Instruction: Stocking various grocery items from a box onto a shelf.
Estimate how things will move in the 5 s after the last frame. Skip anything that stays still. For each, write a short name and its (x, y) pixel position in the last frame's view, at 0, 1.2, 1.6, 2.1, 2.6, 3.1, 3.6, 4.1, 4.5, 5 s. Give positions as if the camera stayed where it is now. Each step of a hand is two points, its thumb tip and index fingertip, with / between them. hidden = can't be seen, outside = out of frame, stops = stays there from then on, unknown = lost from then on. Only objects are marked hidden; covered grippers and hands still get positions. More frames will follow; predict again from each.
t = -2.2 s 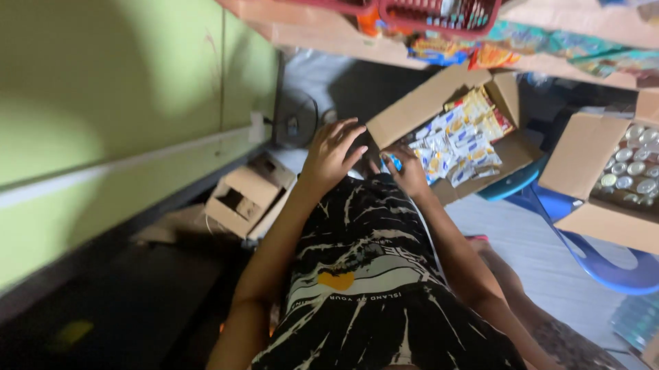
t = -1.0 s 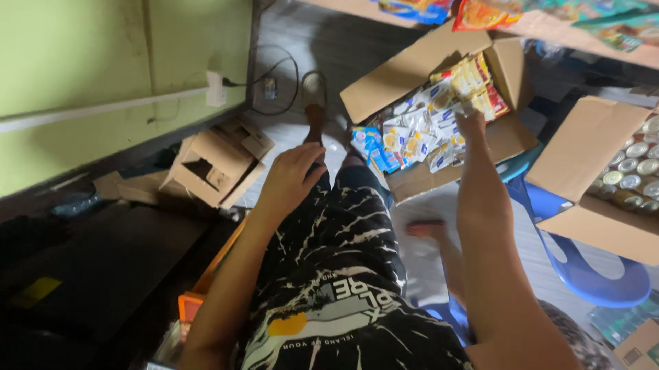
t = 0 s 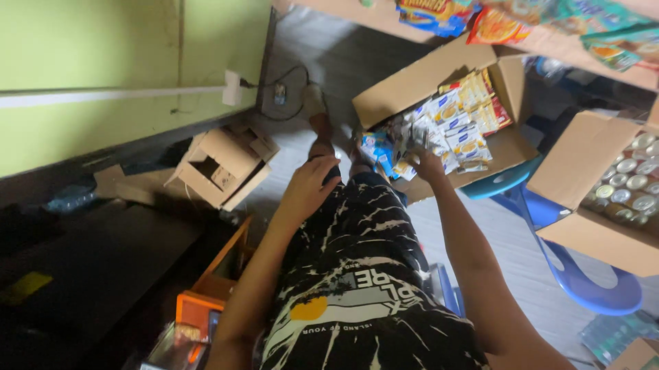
white and blue San Mig coffee sachet strip: (414, 139) (341, 330) (338, 349) (304, 298) (326, 303) (279, 287) (228, 272) (307, 293) (300, 347) (339, 250)
left hand: (339, 179)/(337, 160) (335, 212)/(342, 185) (349, 232)/(358, 205) (277, 174)/(279, 154) (317, 206)/(337, 190) (278, 192)/(300, 186) (183, 200)/(221, 174) (300, 192)/(313, 177) (326, 209)/(320, 193) (300, 224)/(299, 181)
right hand: (406, 161)/(411, 153) (384, 225)/(385, 213) (386, 245)/(383, 229) (395, 236)/(396, 229) (380, 216)/(377, 209) (346, 219)/(360, 185) (348, 206)/(349, 195) (371, 198)/(370, 186) (359, 228)/(346, 217) (380, 186)/(372, 176)

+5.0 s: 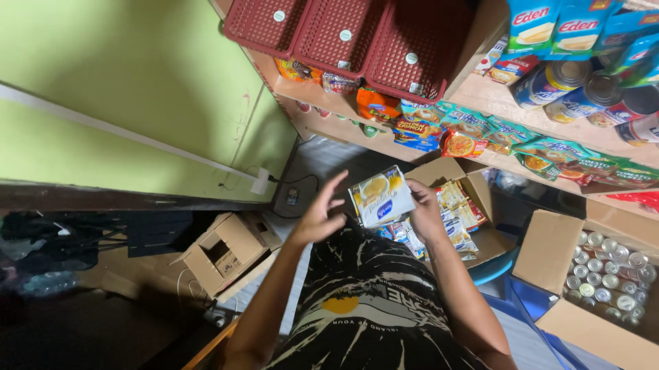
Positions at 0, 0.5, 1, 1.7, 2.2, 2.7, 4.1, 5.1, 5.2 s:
white and blue San Mig coffee sachet strip: (381, 197) (357, 183) (332, 172) (371, 200) (380, 211) (362, 184) (397, 187) (366, 146) (363, 137)
left hand: (342, 214)/(346, 178) (328, 173)/(343, 168) (282, 149)/(290, 137) (340, 181)/(350, 172) (378, 197)/(371, 184) (331, 180)/(346, 167) (391, 217)/(385, 172) (370, 175)/(351, 124) (368, 162)/(348, 109)
right hand: (398, 194)/(393, 186) (381, 199)/(377, 202) (381, 232)/(379, 221) (385, 191)/(387, 166) (387, 175)/(404, 148) (375, 209)/(382, 189) (411, 163)/(420, 150) (385, 139)/(410, 103) (388, 129)/(412, 90)

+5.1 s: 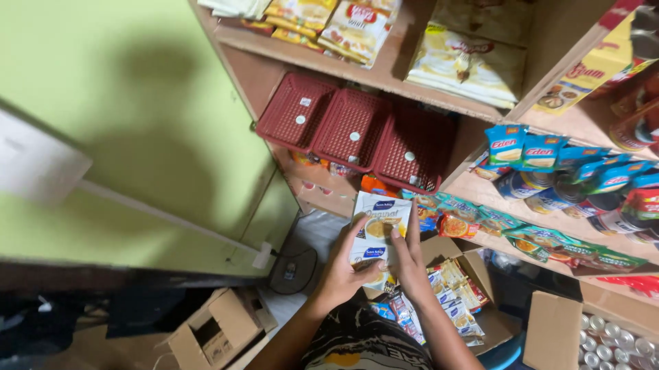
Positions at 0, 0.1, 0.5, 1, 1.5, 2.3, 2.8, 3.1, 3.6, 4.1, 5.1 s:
white and blue San Mig coffee sachet strip: (379, 236) (377, 229) (394, 188) (411, 186) (410, 190) (405, 201) (404, 201) (403, 205) (399, 205) (394, 208) (381, 208)
stack of Great Taste White sachets: (360, 21) (360, 21) (360, 21) (360, 21) (371, 11) (381, 10) (408, 17) stops
stack of white Kopiko Blanca sachets: (235, 6) (235, 6) (235, 6) (235, 6) (235, 6) (235, 6) (235, 6) (235, 6) outside outside outside
left hand: (383, 264)/(366, 218) (382, 252)/(364, 206) (390, 213)/(376, 160) (389, 210)/(378, 153) (379, 80)/(353, 29) (384, 71)/(363, 33) (407, 83)/(388, 40) (307, 22)/outside (271, 27)/outside (274, 36)/outside (265, 11)/outside
right hand: (396, 231)/(416, 200) (398, 224)/(418, 191) (427, 211)/(434, 178) (424, 192)/(458, 158) (424, 192)/(457, 160) (421, 202)/(449, 173) (420, 203)/(447, 173) (417, 206)/(442, 174) (413, 207)/(440, 174) (409, 208)/(434, 175) (397, 207)/(417, 176)

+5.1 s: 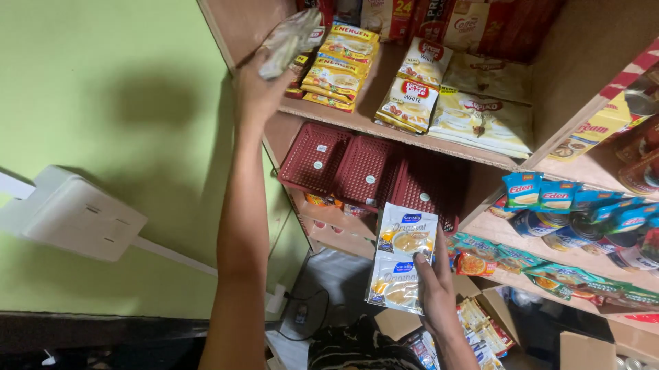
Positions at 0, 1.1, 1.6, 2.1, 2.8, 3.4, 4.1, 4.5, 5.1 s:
white and blue San Mig coffee sachet strip: (402, 257) (402, 259) (402, 260) (398, 260) (400, 260) (398, 263) (392, 266) stops
stack of white Kopiko Blanca sachets: (288, 43) (376, 11) outside (385, 50) (389, 60) (384, 78) (387, 66) stops
stack of yellow Energen sachets: (340, 65) (340, 65) (340, 65) (340, 65) (340, 65) (340, 65) (345, 45) (335, 51) (329, 59)
left hand: (289, 76)/(264, 48) outside outside (393, 91)/(364, 38) (370, 127)/(375, 66) (396, 58)/(381, 38) (347, 52)/(332, 28) (365, 72)/(368, 77) (375, 77)/(375, 86)
right hand: (418, 257)/(435, 225) (418, 259)/(435, 229) (418, 258)/(435, 229) (415, 258)/(430, 229) (415, 260)/(432, 230) (415, 260)/(430, 230) (408, 263)/(423, 232) stops

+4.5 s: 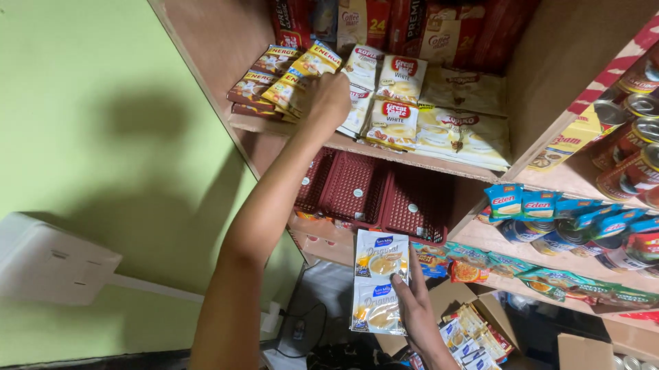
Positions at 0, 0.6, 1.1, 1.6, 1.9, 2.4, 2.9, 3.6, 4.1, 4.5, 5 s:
white and blue San Mig coffee sachet strip: (380, 282) (376, 282) (378, 283) (382, 288) (378, 279) (369, 279) (368, 274) (326, 200) (267, 70) (271, 65) (267, 62)
stack of white Kopiko Blanca sachets: (358, 87) (356, 86) (345, 90) (346, 88) (352, 88) (340, 93) stops
left hand: (336, 94)/(341, 98) (347, 98)/(347, 106) (402, 72)/(393, 54) (400, 67)/(388, 48) (362, 95)/(341, 84) (305, 84)/(290, 72) (308, 84)/(294, 65) (322, 221)/(305, 184) (262, 74)/(257, 51) (290, 78)/(271, 70) (274, 80)/(263, 58)
right hand: (394, 278)/(408, 247) (391, 278)/(404, 246) (392, 279)/(405, 246) (397, 282)/(412, 250) (392, 275)/(405, 244) (384, 275)/(397, 242) (382, 271)/(393, 236) (365, 243)/(381, 205) (364, 272)/(374, 235) (361, 277)/(366, 243) (363, 279)/(363, 249)

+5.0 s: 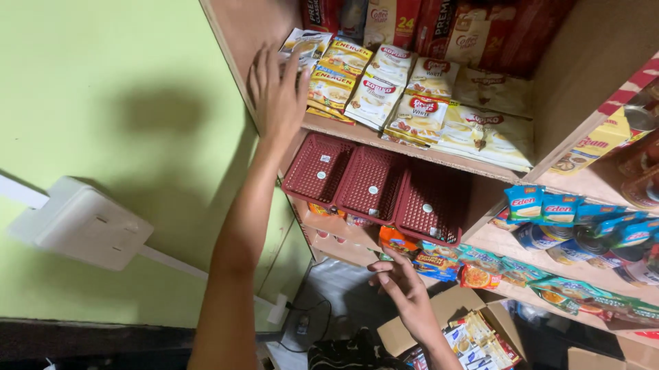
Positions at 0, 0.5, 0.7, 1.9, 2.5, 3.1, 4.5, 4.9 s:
white and blue San Mig coffee sachet strip: hidden hidden hidden (475, 356) (475, 356) (466, 351) (427, 313) (428, 325)
left hand: (307, 72)/(296, 49) (291, 108)/(274, 101) (291, 103)/(274, 96) (426, 335)/(414, 337) (447, 348)/(447, 336) (442, 352)/(441, 342) (422, 320)/(422, 315) (426, 334)/(404, 326)
right hand: (383, 277)/(384, 247) (380, 280)/(380, 253) (380, 281)/(380, 254) (437, 352)/(432, 347) outside (479, 362)/(486, 346) (444, 322)/(443, 319) (445, 330)/(441, 325)

